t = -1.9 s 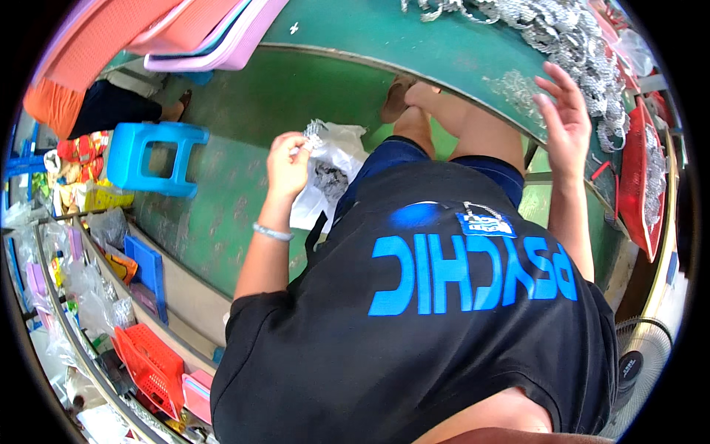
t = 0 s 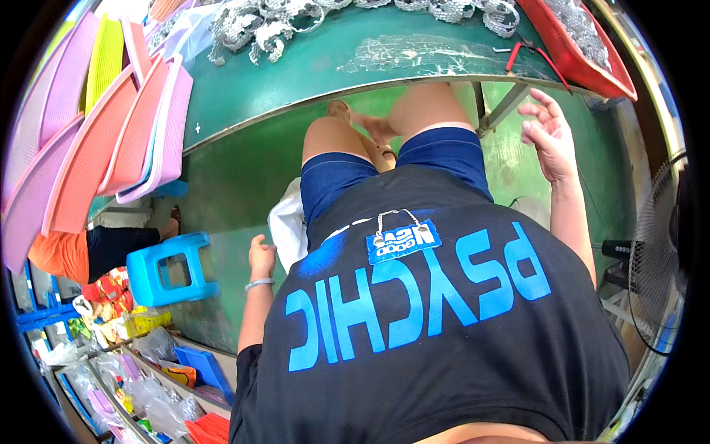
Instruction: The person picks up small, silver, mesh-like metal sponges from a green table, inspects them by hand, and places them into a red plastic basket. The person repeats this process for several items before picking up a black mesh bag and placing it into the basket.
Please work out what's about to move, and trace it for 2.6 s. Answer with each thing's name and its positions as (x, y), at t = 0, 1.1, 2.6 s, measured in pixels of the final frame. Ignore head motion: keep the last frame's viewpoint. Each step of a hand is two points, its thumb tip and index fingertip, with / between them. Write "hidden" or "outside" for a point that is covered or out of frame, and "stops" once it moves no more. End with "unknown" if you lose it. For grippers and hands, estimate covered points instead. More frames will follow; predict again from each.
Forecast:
left hand: (273, 246)/(265, 241) (325, 207)/(329, 200) (399, 39)/(368, 43)
right hand: (528, 112)/(529, 97) (402, 167)/(359, 170) outside

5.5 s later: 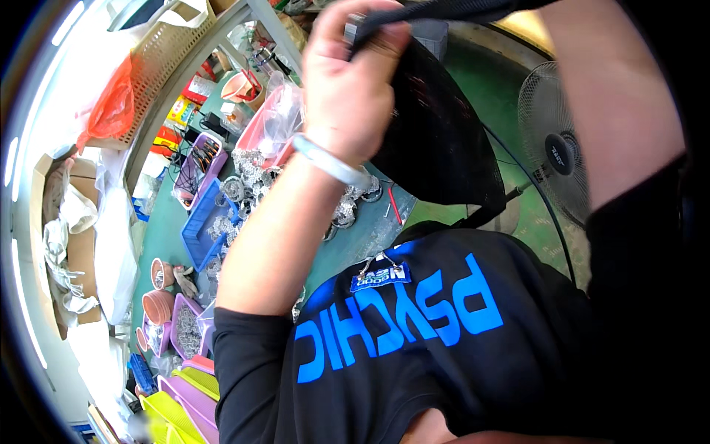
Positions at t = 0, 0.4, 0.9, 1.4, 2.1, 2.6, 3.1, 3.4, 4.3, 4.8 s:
black mesh bag: (435, 128) (340, 102) (308, 89) (299, 92) (298, 97) (291, 117) (298, 128) (306, 130) (314, 141) (304, 121)
left hand: (387, 27)/(378, 19) outside outside (155, 34)/(172, 24) (219, 84)/(236, 79) (256, 124)/(255, 116) (250, 142)/(248, 129) (279, 141)/(272, 130) (281, 138)/(277, 134) (270, 105)/(271, 106)

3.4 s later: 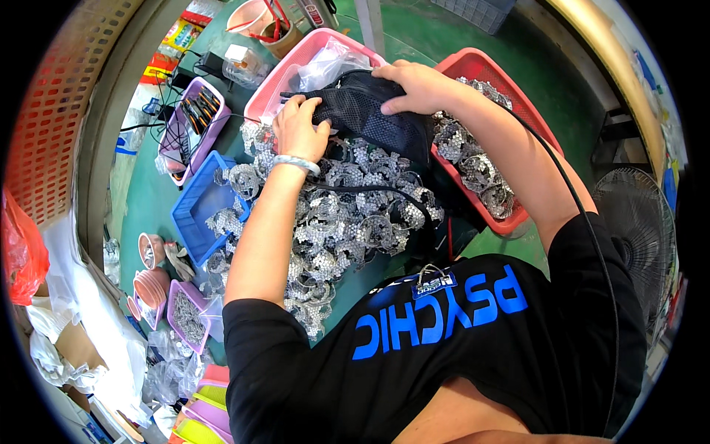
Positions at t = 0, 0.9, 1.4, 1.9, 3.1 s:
black mesh bag: (372, 114) (372, 124) (372, 100) (366, 103) (355, 117)
left hand: (326, 120)/(317, 100) (324, 107)/(319, 99) (319, 58)/(319, 59) (294, 64)/(297, 63) (287, 96)/(291, 91)
right hand: (386, 107)/(375, 71) (336, 93)/(322, 93) (344, 46)/(339, 43) (420, 147)/(419, 140) (341, 93)/(321, 55)

